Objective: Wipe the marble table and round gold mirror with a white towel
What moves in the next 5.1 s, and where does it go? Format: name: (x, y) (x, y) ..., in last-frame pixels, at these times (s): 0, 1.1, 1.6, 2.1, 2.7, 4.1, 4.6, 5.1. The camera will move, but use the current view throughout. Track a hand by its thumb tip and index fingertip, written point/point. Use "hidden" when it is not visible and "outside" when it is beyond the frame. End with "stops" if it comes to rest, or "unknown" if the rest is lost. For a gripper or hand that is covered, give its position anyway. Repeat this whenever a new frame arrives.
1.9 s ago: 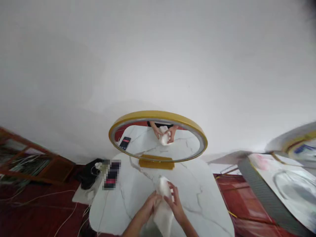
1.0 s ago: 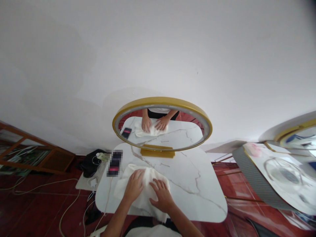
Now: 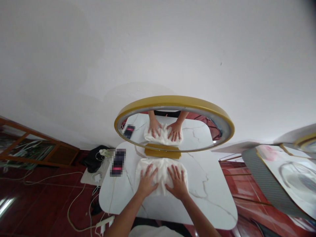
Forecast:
white towel: (162, 176) (161, 176) (164, 197) (162, 181) (163, 196) (161, 188) (163, 183) (163, 178)
left hand: (156, 185)/(157, 169) (153, 183)/(156, 169) (154, 203)/(158, 186) (154, 189)/(158, 174) (153, 203)/(157, 187) (160, 188)/(162, 175) (159, 185)/(161, 168) (160, 178)/(161, 163)
right hand: (167, 184)/(169, 169) (167, 183)/(168, 170) (173, 206)/(173, 190) (169, 189)/(170, 176) (172, 207)/(172, 192) (163, 189)/(166, 172) unknown

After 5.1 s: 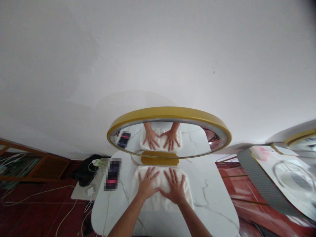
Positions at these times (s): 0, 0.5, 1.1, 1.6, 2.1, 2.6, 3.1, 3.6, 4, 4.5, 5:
white towel: (161, 188) (163, 205) (163, 181) (167, 199) (163, 181) (164, 194) (163, 202) (160, 176) (162, 196) (171, 224) (148, 214)
left hand: (159, 188)/(159, 172) (153, 219)/(156, 193) (147, 184)/(154, 179) (141, 214)/(151, 202) (153, 187)/(157, 178) (150, 201)/(155, 190) (148, 210)/(154, 199) (150, 182)/(154, 172) (152, 201)/(155, 195) (163, 231)/(159, 219) (133, 218)/(134, 206)
right hand: (162, 190)/(166, 172) (175, 222)/(171, 194) (181, 189)/(170, 178) (179, 218)/(176, 199) (168, 189)/(169, 177) (172, 207)/(171, 192) (174, 219)/(171, 203) (168, 185)/(167, 174) (173, 212)/(169, 197) outside/(177, 226) (159, 235)/(155, 215)

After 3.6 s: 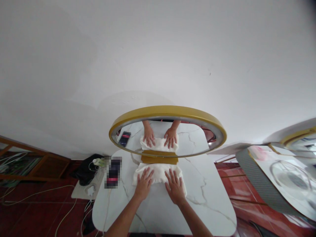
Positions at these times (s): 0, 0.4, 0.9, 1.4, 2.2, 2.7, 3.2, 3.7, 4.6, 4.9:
white towel: (159, 174) (162, 194) (170, 221) (148, 211) (143, 195) (141, 173) (143, 183) (141, 185) (147, 197) (145, 184)
left hand: (150, 180)/(154, 171) (151, 199)/(154, 193) (162, 228)/(159, 216) (133, 215)/(134, 203) (136, 183)/(137, 173) (138, 162)/(139, 155) (136, 170)/(137, 161) (133, 170)/(136, 161) (135, 187)/(140, 176) (138, 173)/(141, 163)
right hand: (167, 183)/(166, 173) (172, 209)/(169, 195) outside/(176, 223) (158, 231)/(154, 213) (150, 223)/(148, 204) (135, 194)/(140, 180) (148, 209)/(145, 191) (144, 211)/(143, 193) (162, 229)/(155, 209) (152, 215)/(148, 195)

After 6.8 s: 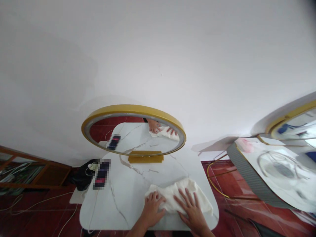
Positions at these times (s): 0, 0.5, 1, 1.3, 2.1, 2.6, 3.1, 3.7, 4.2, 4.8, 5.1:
white towel: (178, 197) (194, 205) (190, 180) (186, 167) (186, 157) (196, 189) (195, 182) (188, 157) (197, 194) (198, 213) (172, 207)
left hand: (165, 210)/(165, 201) (179, 214)/(180, 205) (178, 183)/(179, 173) (177, 172)/(177, 162) (177, 162)/(176, 154) (180, 196)/(183, 188) (177, 190)/(182, 181) (176, 165)/(177, 157) (181, 205)/(184, 198) (180, 222)/(181, 215) (153, 217)/(156, 210)
right hand: (180, 211)/(176, 197) (197, 220)/(192, 204) (189, 182)/(188, 172) unknown

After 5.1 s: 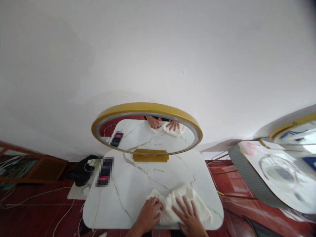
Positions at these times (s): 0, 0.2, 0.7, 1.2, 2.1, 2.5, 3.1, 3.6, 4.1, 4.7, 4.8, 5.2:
white towel: (178, 207) (157, 206) (128, 203) (132, 190) (129, 175) (128, 175) (136, 184) (140, 201) (130, 199) (144, 207) (145, 200) (148, 174)
left hand: (160, 216)/(162, 210) (140, 215)/(143, 211) (115, 216)/(117, 206) (121, 192)/(124, 182) (128, 160)/(131, 154) (128, 159)/(131, 153) (126, 176)/(129, 168) (120, 209)/(125, 197) (111, 208)/(116, 196) (125, 210)/(128, 201) (126, 201)/(130, 192) (133, 178)/(135, 170)
right hand: (180, 223)/(174, 208) (161, 224)/(155, 208) (131, 227)/(125, 210) (135, 207)/(132, 191) (120, 205)/(124, 182) (119, 205)/(122, 182) (145, 214)/(139, 197) (149, 217)/(146, 204) (138, 217)/(134, 203) (152, 221)/(148, 208) (151, 213)/(148, 201) (154, 182)/(151, 174)

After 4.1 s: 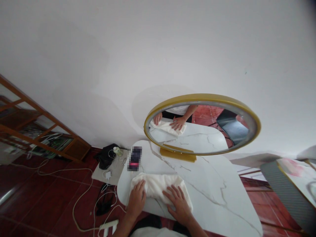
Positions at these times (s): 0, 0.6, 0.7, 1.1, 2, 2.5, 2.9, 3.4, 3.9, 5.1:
white towel: (160, 188) (175, 200) (175, 192) (177, 169) (174, 202) (159, 182) (156, 170) (156, 167) (162, 177) (175, 201)
left hand: (144, 191)/(146, 182) (157, 196)/(158, 190) (158, 189)/(160, 182) (163, 170)/(164, 163) (154, 198)/(158, 192) (155, 166)/(157, 158) (156, 155)/(158, 149) (155, 152)/(157, 147) (153, 167)/(154, 159) (157, 206)/(160, 196)
right hand: (169, 206)/(164, 192) (183, 215)/(178, 202) (182, 206)/(178, 194) (183, 179)/(179, 170) (182, 220)/(176, 206) (160, 210)/(156, 188) (152, 191)/(151, 175) (152, 188)/(152, 171) (172, 207)/(162, 189) (185, 217)/(182, 208)

